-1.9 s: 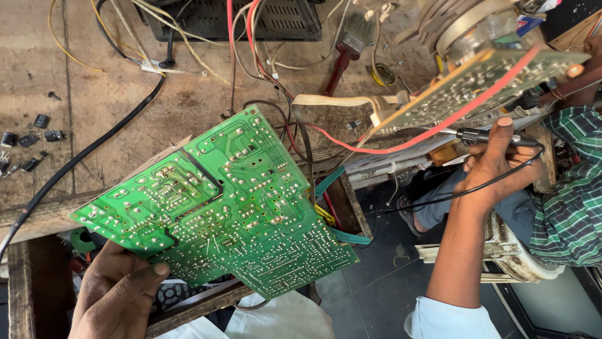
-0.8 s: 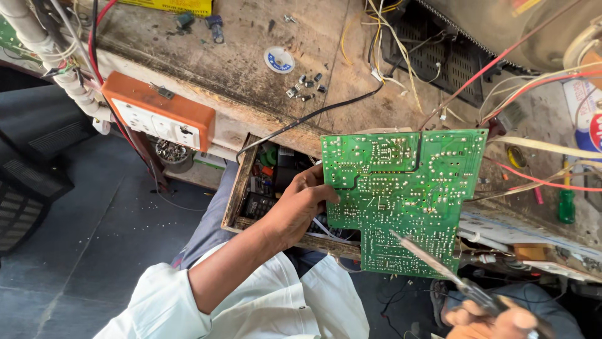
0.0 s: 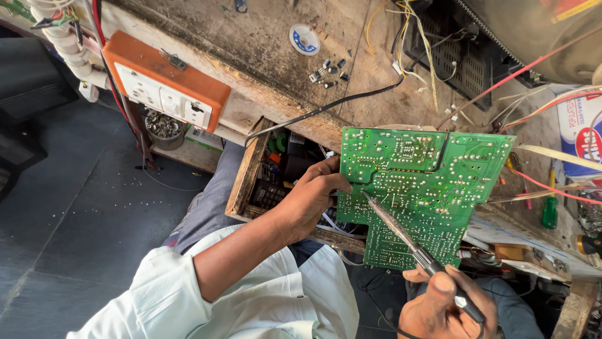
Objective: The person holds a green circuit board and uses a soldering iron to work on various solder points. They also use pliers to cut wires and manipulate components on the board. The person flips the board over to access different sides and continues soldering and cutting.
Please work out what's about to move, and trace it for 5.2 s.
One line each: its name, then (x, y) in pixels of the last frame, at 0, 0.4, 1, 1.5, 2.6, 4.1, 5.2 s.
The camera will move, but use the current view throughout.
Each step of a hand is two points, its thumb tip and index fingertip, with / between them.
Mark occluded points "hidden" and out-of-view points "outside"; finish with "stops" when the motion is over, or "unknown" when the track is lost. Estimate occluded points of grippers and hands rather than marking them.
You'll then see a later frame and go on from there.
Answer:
soldering iron: (423, 258) (419, 260) (417, 262) (462, 279) (475, 276) (498, 277) (513, 271)
left hand: (348, 187)/(362, 169) (348, 189)/(363, 171) (348, 189)/(362, 171) (347, 186)/(360, 170) (348, 185)/(361, 170) (349, 188)/(364, 172) (340, 174)/(361, 170)
right hand: (447, 272)/(430, 280) (435, 281)/(446, 275) (431, 285)/(448, 276) (505, 305)/(473, 307) (505, 289)/(472, 303) (554, 304)/(507, 294) (568, 300)/(522, 291)

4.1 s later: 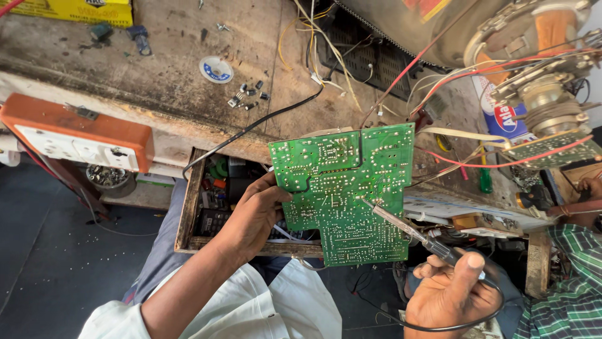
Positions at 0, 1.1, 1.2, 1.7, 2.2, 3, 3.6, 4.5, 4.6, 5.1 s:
soldering iron: (433, 245) (446, 236) (442, 235) (430, 231) (422, 231) (416, 232) (416, 229) (372, 248) (371, 247) (365, 248)
left hand: (288, 194)/(301, 175) (276, 183)/(297, 174) (282, 187)/(298, 174) (285, 186)/(298, 169) (287, 186)/(301, 172) (287, 186)/(300, 171) (288, 186)/(301, 171) stops
right hand: (477, 258)/(444, 259) (490, 251)/(457, 252) (486, 250)/(457, 250) (470, 244)/(452, 245) (456, 243)/(445, 239) (447, 251)/(434, 242) (450, 245)/(437, 238) (406, 265)/(392, 253) (403, 264)/(391, 249) (394, 265)/(382, 250)

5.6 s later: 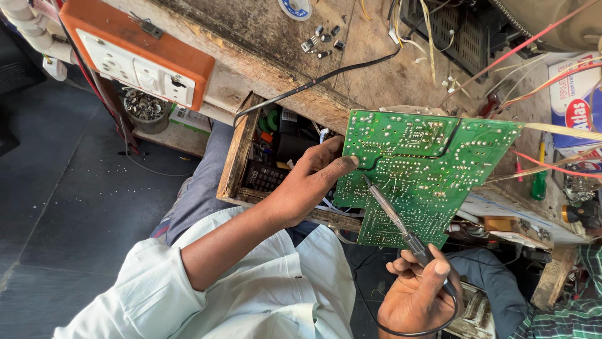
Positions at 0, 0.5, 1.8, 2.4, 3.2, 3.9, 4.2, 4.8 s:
soldering iron: (412, 241) (411, 241) (443, 249) (440, 247) (439, 248) (443, 252) stops
left hand: (355, 160)/(368, 151) (355, 160)/(367, 149) (361, 163)/(373, 144) (373, 183)/(374, 137) (372, 181)/(374, 135) (372, 182)/(372, 133) (369, 188)/(372, 135) (366, 192)/(371, 135)
right hand: (445, 266)/(429, 247) (443, 264)/(429, 247) (483, 272)/(459, 256) (478, 274)/(453, 252) (477, 274)/(450, 255) (482, 278)/(459, 260) (481, 275)/(456, 261) (482, 276)/(461, 261)

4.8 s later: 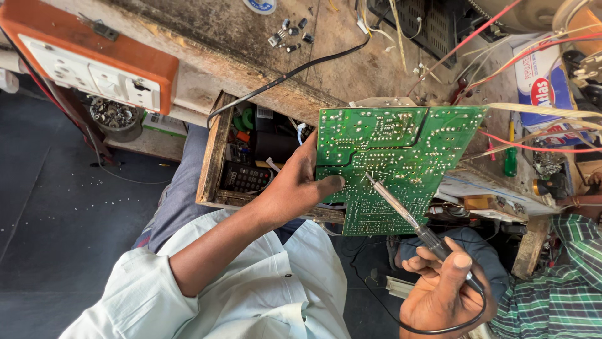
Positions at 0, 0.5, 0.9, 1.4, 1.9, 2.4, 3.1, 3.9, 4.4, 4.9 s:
green circuit board: (391, 167) (384, 170) (382, 170) (383, 169) (381, 169) (375, 166) (345, 162) (289, 154) (327, 163) (357, 164)
soldering iron: (426, 236) (421, 241) (433, 239) (432, 231) (429, 230) (423, 235) (469, 208) (565, 209) hidden hidden
left hand: (343, 183)/(345, 124) (345, 183)/(347, 128) (347, 184)/(348, 134) (349, 183)/(351, 134) (349, 183)/(349, 134) (351, 181)/(351, 136) (337, 174)/(329, 139) (274, 152)/(263, 126) (321, 176)/(309, 133) (319, 159)/(314, 130)
right hand: (463, 256)/(443, 242) (455, 257)/(441, 246) (475, 256)/(452, 244) (467, 242)/(442, 233) (464, 240)/(439, 232) (459, 245)/(437, 242) (492, 227)/(478, 224) (580, 197)/(571, 197) (514, 200)/(517, 195) (415, 223)/(408, 195)

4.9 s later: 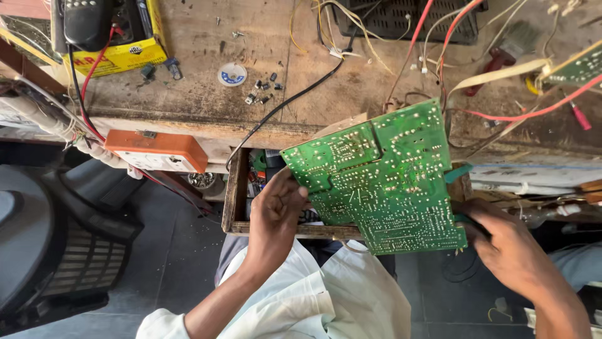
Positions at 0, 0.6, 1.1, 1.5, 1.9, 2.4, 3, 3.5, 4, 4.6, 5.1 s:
green circuit board: (378, 181) (383, 173) (382, 172) (381, 168) (381, 168) (384, 162) (378, 156) stops
teal-handled cutting pliers: (458, 196) (532, 219) (549, 224) (457, 277) (386, 287) (392, 225) (393, 215) (388, 219) (385, 221) (368, 226) (366, 222)
left hand: (305, 191)/(302, 166) (293, 167)/(288, 141) (293, 169)/(288, 147) (330, 228)/(327, 204) (374, 267)/(368, 255) (358, 185)/(365, 163) (361, 178)/(365, 166) (360, 176)/(364, 165) (360, 178)/(364, 168) (346, 178)/(351, 170) (347, 179)/(349, 169)
right hand: (476, 235)/(460, 203) (506, 237)/(537, 219) (513, 233)/(558, 223) (418, 284)/(434, 260) (385, 312)/(362, 255) (393, 244)/(369, 243) (393, 230)/(369, 239) (388, 239)/(372, 240) (382, 241)/(372, 240) (370, 251)/(345, 251) (366, 241)/(344, 240)

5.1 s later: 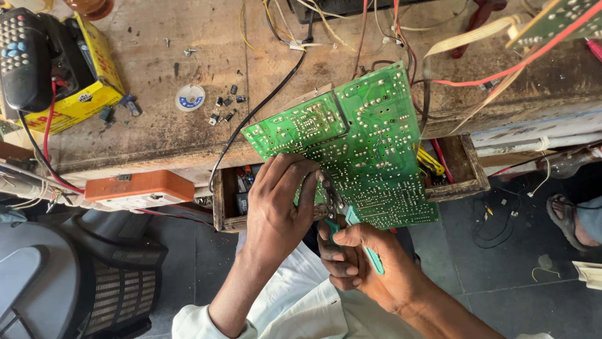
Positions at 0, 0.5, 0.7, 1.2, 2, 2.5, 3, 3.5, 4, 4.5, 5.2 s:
green circuit board: (346, 147) (346, 143) (345, 145) (344, 151) (342, 153) (341, 153) (353, 151) (343, 159) (342, 155) (342, 153) (351, 151)
teal-handled cutting pliers: (342, 216) (341, 215) (341, 215) (384, 196) (372, 181) (373, 178) (392, 173) (377, 190) (362, 192) (361, 190) (373, 188)
left hand: (313, 177)/(312, 167) (311, 173)/(314, 162) (311, 172)/(314, 162) (314, 199)/(313, 179) (308, 195)/(299, 176) (305, 192)/(295, 171) (314, 197)/(302, 179) (297, 195)/(290, 189) (300, 193)/(291, 186) (304, 190)/(292, 180) (317, 194)/(300, 172)
right hand: (346, 235)/(327, 238) (343, 234)/(333, 236) (340, 234)/(330, 236) (390, 224)/(386, 223) (375, 205)/(384, 203) (379, 198)/(391, 196) (401, 191)/(413, 182) (383, 211)/(389, 210) (368, 214)/(376, 216) (366, 213)/(374, 215) (380, 208)/(384, 215)

